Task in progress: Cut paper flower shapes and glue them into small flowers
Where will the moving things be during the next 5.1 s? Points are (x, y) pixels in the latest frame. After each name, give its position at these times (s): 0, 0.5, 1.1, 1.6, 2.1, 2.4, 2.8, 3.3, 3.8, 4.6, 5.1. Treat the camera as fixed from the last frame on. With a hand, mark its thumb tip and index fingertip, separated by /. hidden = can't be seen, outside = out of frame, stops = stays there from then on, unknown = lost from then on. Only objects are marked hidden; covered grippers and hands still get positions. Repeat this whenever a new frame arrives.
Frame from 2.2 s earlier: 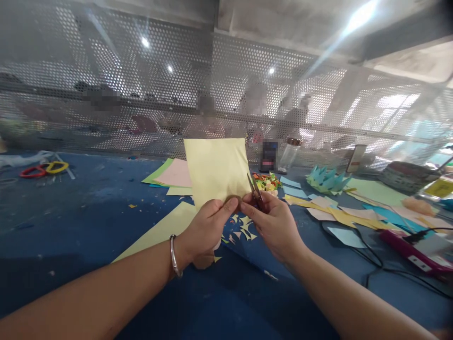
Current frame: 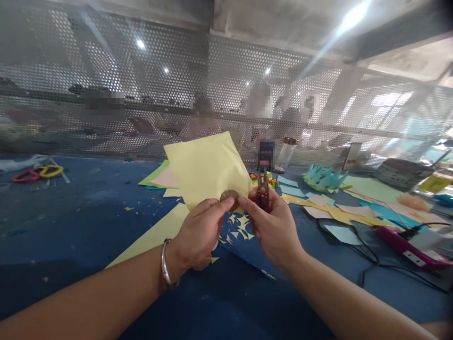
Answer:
pale yellow paper sheet: (207, 170) (206, 172) (194, 187) (198, 184) (193, 220) (188, 237) (200, 215) (202, 192) (189, 186) (188, 192) (189, 192)
small brown cardboard circle template: (229, 198) (232, 202) (228, 200) (234, 199) (229, 223) (227, 228) (234, 212) (234, 206) (227, 188) (227, 193) (227, 193)
small dark thread snips: (263, 190) (267, 190) (260, 193) (266, 190) (252, 200) (248, 206) (260, 194) (260, 192) (254, 195) (241, 193) (241, 193)
left hand: (233, 196)/(230, 209) (239, 198)/(236, 195) (234, 196)/(227, 191) (238, 202)/(234, 192) (143, 147)/(216, 183) (206, 183)/(216, 203) (215, 205)/(216, 202) (243, 207)/(237, 196) (232, 186)/(221, 182) (235, 189)/(225, 183) (234, 190)/(228, 184)
right hand: (240, 197)/(252, 198) (242, 199)/(256, 199) (237, 202)/(249, 200) (242, 201)/(257, 200) (235, 223)/(249, 214) (234, 228)/(245, 217) (242, 214)/(257, 206) (239, 209)/(253, 202) (256, 184)/(249, 202) (242, 195)/(245, 212) (242, 194)/(242, 211)

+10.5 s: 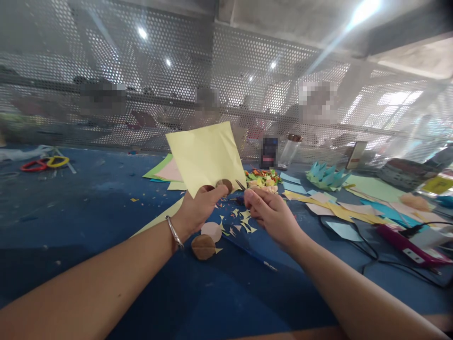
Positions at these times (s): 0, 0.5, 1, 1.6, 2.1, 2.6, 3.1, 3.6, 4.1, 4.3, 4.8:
pale yellow paper sheet: hidden (225, 166) (234, 156) (222, 149) (228, 154) (226, 154) (238, 150) (238, 151) (246, 150) (248, 151) (253, 155)
small brown cardboard circle template: hidden (234, 198) (237, 193) (225, 183) (232, 191) stops
small dark thread snips: (243, 189) (252, 193) (257, 187) (243, 188) stops
right hand: (245, 190)/(249, 208) (240, 202)/(243, 202) (243, 194)/(247, 197) (245, 188)/(245, 208) (246, 187)/(248, 207) (247, 187)/(251, 209) (246, 188)/(252, 210) stops

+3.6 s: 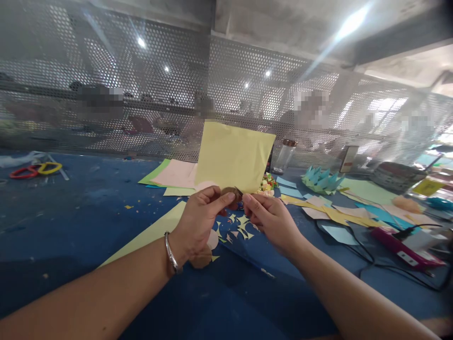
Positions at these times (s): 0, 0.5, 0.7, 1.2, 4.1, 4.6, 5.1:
pale yellow paper sheet: (234, 158) (243, 157) (244, 158) (250, 162) (269, 209) (268, 213) (270, 199)
left hand: (238, 193)/(232, 199) (237, 194)/(236, 195) (237, 194)/(235, 195) (238, 198)/(237, 198) (235, 201)/(234, 205) (232, 204)/(226, 213) (232, 209)/(233, 214)
right hand: (243, 195)/(249, 216) (244, 195)/(250, 217) (244, 196)/(250, 217) (244, 196)/(252, 218) (251, 212)/(241, 203) unknown

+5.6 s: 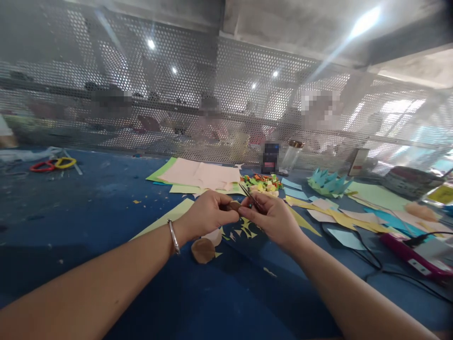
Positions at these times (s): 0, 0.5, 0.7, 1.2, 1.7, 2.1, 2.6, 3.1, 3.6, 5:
pale yellow paper sheet: (300, 219) (300, 219) (300, 219) (300, 219) hidden hidden hidden hidden hidden (260, 193)
small brown cardboard circle template: (234, 207) (241, 203) (242, 202) (241, 198) (244, 199) (244, 199) (245, 199) (243, 199) (242, 200) (227, 227)
small dark thread snips: (251, 198) (260, 191) (262, 189) (253, 192) (252, 194) (253, 195) (254, 194) (253, 195) (252, 195) (266, 188)
left hand: (240, 215)/(233, 222) (248, 201)/(249, 205) (250, 201)/(251, 208) (245, 198)/(247, 200) (248, 200)/(250, 207) (250, 200)/(253, 206) (248, 200)/(250, 207) (246, 201)/(246, 207) (246, 202)/(247, 208) (232, 211)/(233, 208)
right hand: (238, 209)/(244, 210) (249, 197)/(251, 206) (251, 195)/(252, 206) (255, 191)/(255, 212) (254, 191)/(256, 217) (254, 191)/(257, 217) (255, 190)/(259, 218) (254, 191)/(260, 219) (253, 192)/(260, 220) (268, 182)/(264, 206)

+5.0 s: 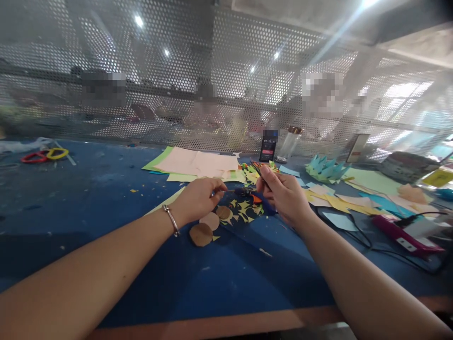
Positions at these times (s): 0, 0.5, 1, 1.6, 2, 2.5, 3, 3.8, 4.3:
pale yellow paper sheet: (253, 177) (256, 178) (272, 180) (274, 194) (275, 193) (275, 191) (279, 194) (286, 200) (288, 201)
small brown cardboard circle template: (223, 212) (217, 206) (216, 207) (216, 207) (216, 207) (216, 207) hidden hidden hidden
small dark thread snips: (260, 173) (269, 167) (272, 174) (281, 177) (287, 178) (288, 177) (289, 175) (295, 174) (297, 171)
small paper flower: hidden hidden hidden hidden hidden hidden (267, 173) (268, 180) (271, 182)
left hand: (228, 197)/(228, 195) (221, 206)/(221, 202) (219, 190)/(224, 187) (212, 194)/(213, 196) (212, 196)/(216, 194) (223, 183)/(227, 183) (262, 176)/(258, 171) (265, 180)/(262, 175) (269, 186)/(265, 183)
right hand: (262, 166)/(259, 191) (262, 168)/(260, 174) (266, 176)/(268, 169) (276, 181)/(278, 181) (281, 182)/(285, 184) (284, 183)/(288, 186) (287, 182)/(291, 187) (289, 180)/(293, 184) (291, 180)/(294, 183)

